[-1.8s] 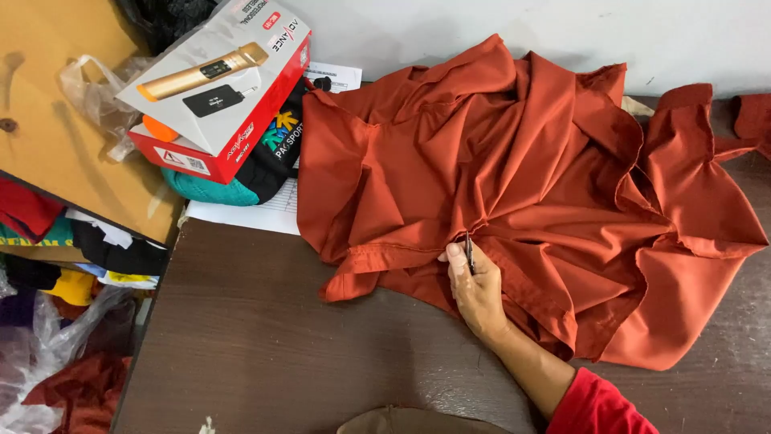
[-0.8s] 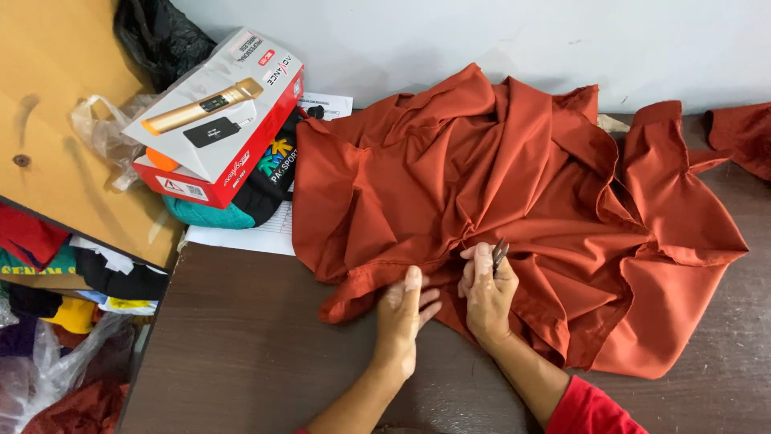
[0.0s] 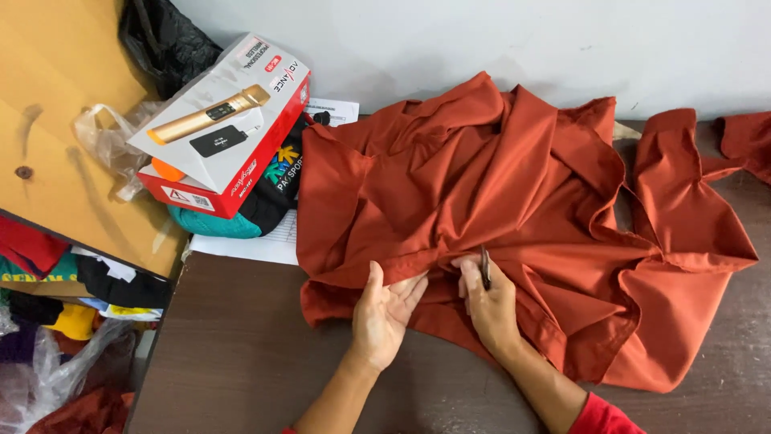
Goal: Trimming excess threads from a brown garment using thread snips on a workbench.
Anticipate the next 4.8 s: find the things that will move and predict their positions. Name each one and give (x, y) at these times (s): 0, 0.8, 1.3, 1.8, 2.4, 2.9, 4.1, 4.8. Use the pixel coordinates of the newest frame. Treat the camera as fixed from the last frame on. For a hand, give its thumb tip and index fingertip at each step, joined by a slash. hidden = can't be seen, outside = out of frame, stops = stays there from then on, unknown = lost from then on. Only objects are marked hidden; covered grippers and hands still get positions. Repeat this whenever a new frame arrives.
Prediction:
thread snips: (485, 268) (422, 368) (465, 299) (465, 300) (458, 309) (432, 313) (489, 278) (461, 309)
left hand: (372, 262)/(420, 256) (374, 268)/(426, 265) (414, 285)/(397, 320) (403, 276)/(410, 280) (426, 290)/(412, 310) (404, 275)/(381, 311) (379, 264)/(410, 283) (431, 270)/(417, 286)
right hand: (466, 262)/(456, 267) (399, 353)/(404, 355) (445, 282)/(439, 285) (439, 285)/(440, 273) (439, 293)/(438, 299) (420, 315)/(422, 301) (468, 265)/(473, 263) (441, 299)/(438, 306)

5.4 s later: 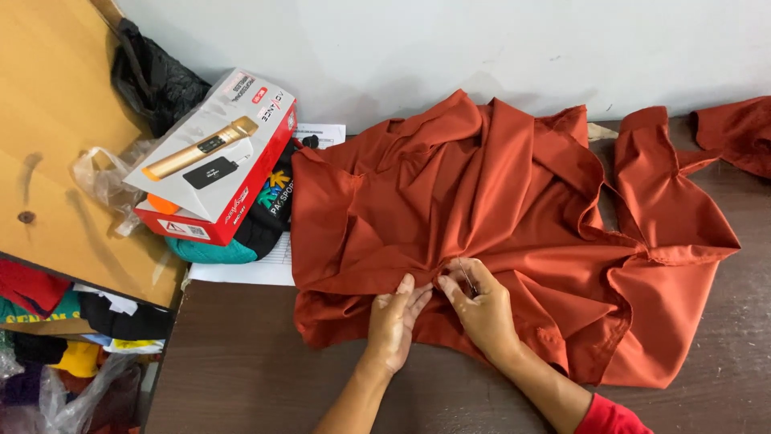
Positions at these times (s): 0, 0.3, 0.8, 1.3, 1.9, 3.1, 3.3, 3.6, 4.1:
rust-brown garment: (504, 229) (498, 229) (500, 231) (497, 231) (496, 232) (493, 235) stops
thread snips: (467, 281) (461, 284) (466, 288) (465, 322) (464, 283) (454, 299) (438, 323) (438, 301) (459, 287)
left hand: (410, 277)/(414, 296) (428, 286)/(436, 285) (428, 288)/(408, 311) (414, 280)/(415, 297) (423, 285)/(410, 303) (420, 283)/(417, 293) (413, 279)/(410, 293) (407, 279)/(410, 293) (424, 288)/(434, 287)
right hand: (442, 282)/(447, 269) (441, 286)/(433, 281) (450, 278)/(446, 278) (458, 346)/(459, 369) (438, 285)/(439, 269) (444, 295)/(440, 290) (415, 327)/(415, 327) (427, 317)/(427, 298) (436, 292)/(433, 299)

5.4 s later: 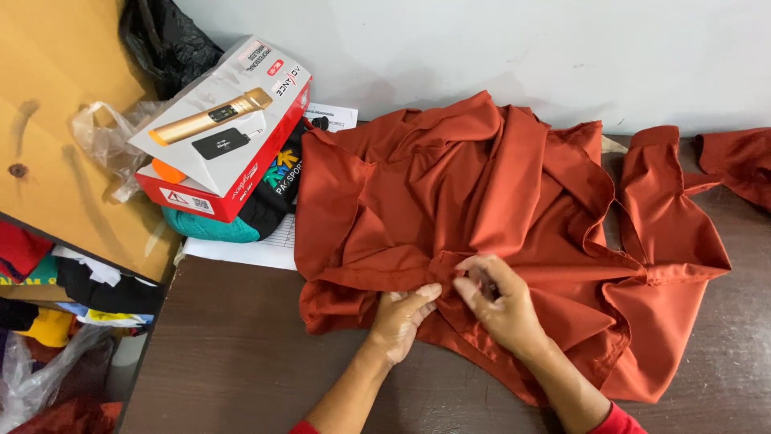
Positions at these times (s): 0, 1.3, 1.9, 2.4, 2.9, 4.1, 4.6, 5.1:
thread snips: (487, 285) (468, 286) (463, 286) (473, 284) (507, 312) (509, 283) (506, 283) (505, 300)
left hand: (437, 290)/(435, 288) (437, 289)/(436, 290) (441, 289)/(444, 284) (443, 289)/(442, 290) (429, 302)/(415, 313) (167, 359)/(166, 362) unknown
right hand: (457, 284)/(458, 270) (459, 291)/(462, 279) (455, 291)/(463, 278) (459, 296)/(467, 276) (482, 312)/(495, 359) (493, 279)/(477, 311) (490, 280)/(473, 310) (480, 296)/(479, 327)

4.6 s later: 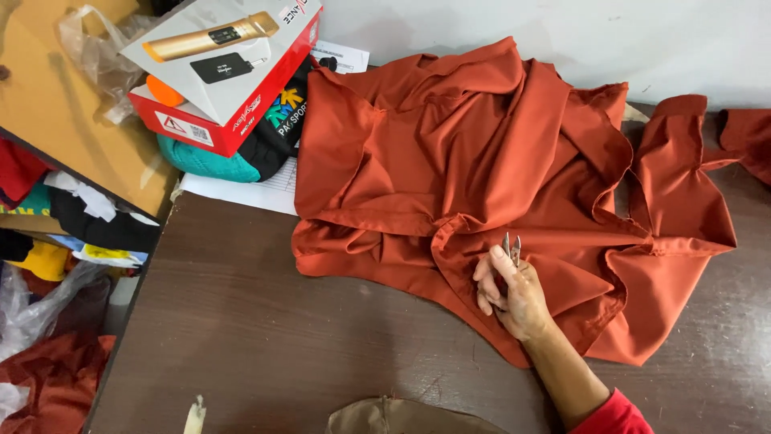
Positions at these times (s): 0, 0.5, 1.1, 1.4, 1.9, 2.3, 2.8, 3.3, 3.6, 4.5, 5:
thread snips: (512, 251) (509, 267) (526, 347) (633, 300) (665, 235) (514, 318) outside (432, 373) outside outside (429, 421)
right hand: (496, 247)/(474, 275) (484, 262)/(480, 292) (518, 359)/(525, 314) (618, 299)/(612, 278) (635, 226)/(646, 214) (532, 322)/(524, 287) outside/(633, 430) (454, 369)/(432, 325) outside outside (459, 407)/(421, 365)

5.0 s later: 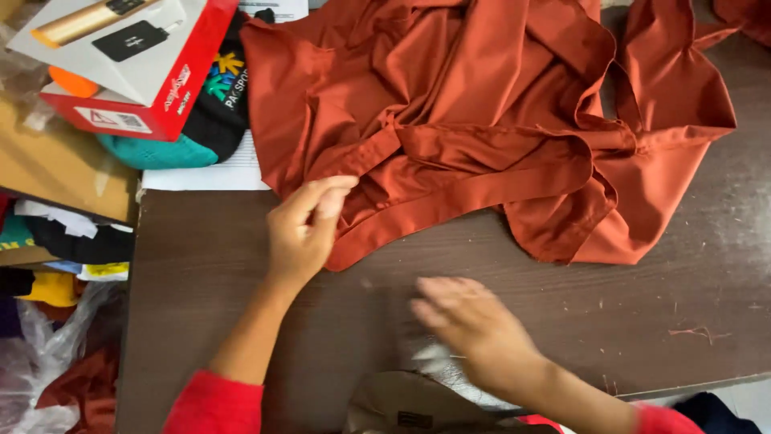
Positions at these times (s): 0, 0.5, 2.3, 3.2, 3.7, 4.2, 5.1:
thread snips: (436, 359) (592, 354) hidden (439, 242) (424, 233) (421, 236) (419, 239)
left hand: (334, 192)/(351, 183) (265, 213)/(270, 198) (303, 244)/(286, 234) (363, 199)/(351, 185) (383, 211)/(371, 196) (378, 211)/(370, 199) (381, 213)/(373, 206)
right hand: (465, 340)/(419, 308) (601, 353)/(597, 305) (354, 351)/(347, 371) (412, 233)/(407, 223) (417, 229)/(410, 232) (413, 243)/(423, 227) (412, 245)/(420, 232)

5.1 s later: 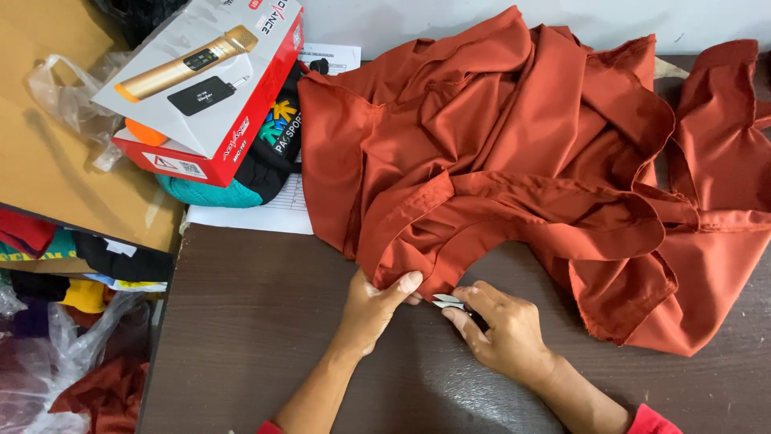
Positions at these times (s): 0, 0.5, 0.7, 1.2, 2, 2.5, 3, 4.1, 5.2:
rust-brown garment: (528, 175) (531, 174) (530, 179) (538, 189) (541, 197) (526, 202) (520, 195) (545, 185) (553, 202)
thread snips: (455, 304) (469, 291) (504, 261) (524, 252) (504, 268) (454, 229) (457, 237) (504, 231) (477, 237)
left hand: (419, 276)/(411, 265) (421, 278)/(410, 276) (383, 300)/(373, 280) (423, 281)/(424, 258) (384, 247)/(388, 249) (403, 254)/(404, 253) (409, 255)/(411, 269) (431, 284)/(430, 280) (407, 261)/(413, 253)
right hand: (447, 309)/(457, 297) (458, 295)/(462, 279) (492, 270)/(497, 261) (505, 253)/(507, 243) (486, 268)/(486, 267) (430, 229)/(418, 224) (428, 249)/(433, 262) (483, 219)/(477, 214) (465, 235)/(458, 217)

